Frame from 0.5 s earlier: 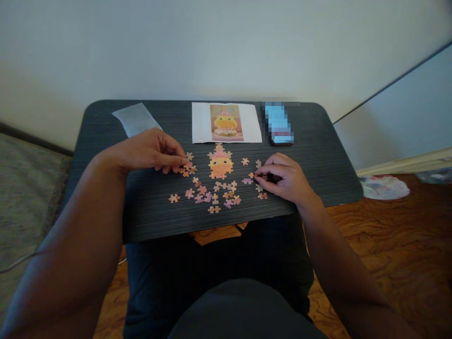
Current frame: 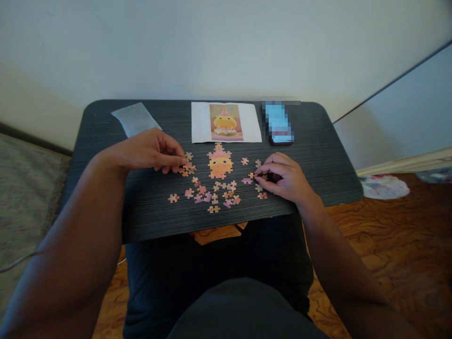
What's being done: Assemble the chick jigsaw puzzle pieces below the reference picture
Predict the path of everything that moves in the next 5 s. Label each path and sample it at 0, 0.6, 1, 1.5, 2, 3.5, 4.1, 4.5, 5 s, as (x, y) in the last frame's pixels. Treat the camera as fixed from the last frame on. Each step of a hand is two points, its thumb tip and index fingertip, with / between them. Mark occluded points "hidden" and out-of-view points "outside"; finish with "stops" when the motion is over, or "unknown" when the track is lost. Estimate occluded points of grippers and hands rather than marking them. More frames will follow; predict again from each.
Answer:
yellow and pink puzzle piece: (251, 175) (254, 176) (242, 165) (234, 167) stops
left hand: (188, 166)/(184, 170) (188, 165)/(184, 170) (188, 165)/(185, 170) (192, 167)/(190, 169) (193, 168)/(191, 170) (203, 156)/(203, 158) (220, 175)/(231, 177) stops
right hand: (258, 177)/(256, 176) (259, 178)/(260, 178) (247, 166)/(247, 167) (238, 167)/(236, 168) (236, 167)/(236, 169) (239, 171)/(237, 170) stops

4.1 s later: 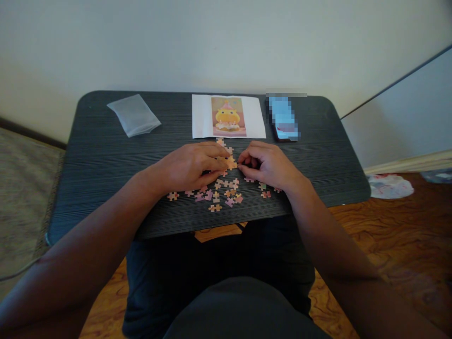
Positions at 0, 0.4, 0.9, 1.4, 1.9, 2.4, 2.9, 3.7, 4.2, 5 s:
right hand: (242, 169)/(241, 166) (241, 168)/(240, 166) (242, 168)/(241, 165) (254, 162)/(250, 161) (256, 165)/(251, 164) (249, 168)/(246, 168) (252, 163)/(250, 165) (260, 158)/(254, 158) (263, 154)/(258, 154) (271, 199)/(269, 196)

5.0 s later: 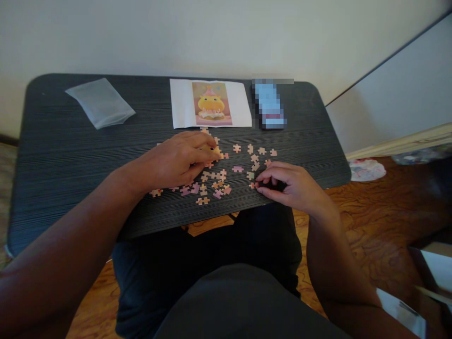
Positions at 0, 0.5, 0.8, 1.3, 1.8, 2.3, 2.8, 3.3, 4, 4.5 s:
pink and orange puzzle piece: (254, 186) (251, 185) (232, 150) (223, 151) (223, 151) (223, 152) (223, 151) (225, 148) (232, 150) (240, 161)
right hand: (259, 189)/(257, 185) (254, 186)/(256, 185) (234, 156)/(236, 154) (228, 152)/(229, 152) (228, 153)/(228, 152) (228, 153)/(227, 153) (229, 152)/(228, 151) (233, 150)/(228, 149) (236, 150)/(235, 150) (247, 161)/(243, 162)

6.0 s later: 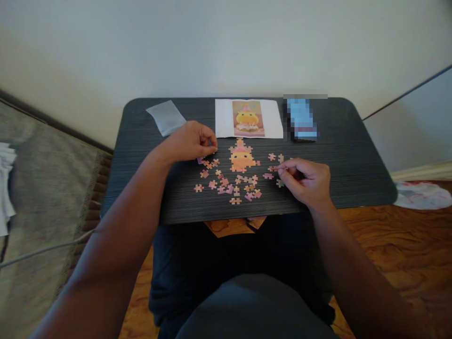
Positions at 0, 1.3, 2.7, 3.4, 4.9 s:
pink puzzle piece: (225, 182) (225, 182) (267, 154) (272, 153) (268, 164)
right hand: (280, 172)/(278, 172) (229, 186)/(230, 183) (267, 154)/(268, 152) (273, 149)/(272, 145) (269, 165)/(266, 163)

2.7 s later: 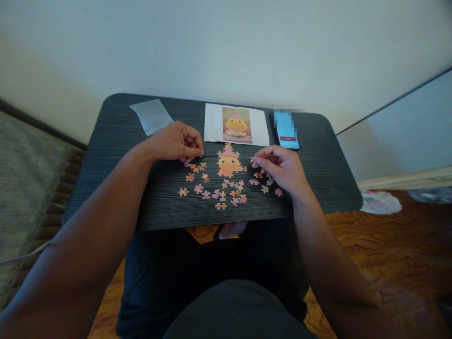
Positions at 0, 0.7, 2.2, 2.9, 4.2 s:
pink puzzle piece: (254, 161) (258, 161) (254, 171) (252, 175) (252, 179)
left hand: (205, 156)/(200, 156) (204, 157)/(200, 156) (199, 157)/(196, 156) (192, 171)/(195, 166) (193, 170)/(192, 166)
right hand: (254, 161)/(255, 159) (260, 157)/(259, 153) (255, 171)/(252, 170) stops

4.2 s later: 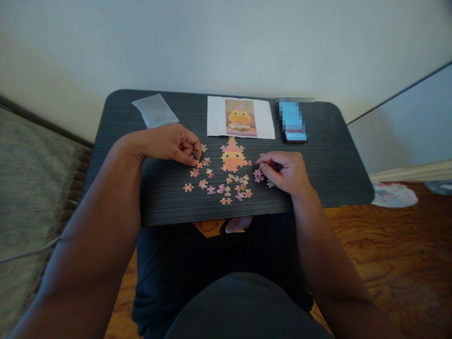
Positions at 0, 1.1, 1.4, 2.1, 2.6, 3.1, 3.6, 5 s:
orange puzzle piece: (199, 165) (199, 165) (199, 165) (201, 162) (205, 160) (207, 161) (207, 160) (210, 169)
left hand: (197, 165)/(196, 161) (197, 164)/(197, 161) (198, 163)/(197, 161) (200, 161)/(199, 160) (202, 162)/(201, 157) (206, 163)/(205, 158) (209, 163)/(206, 157) (209, 170)/(207, 166)

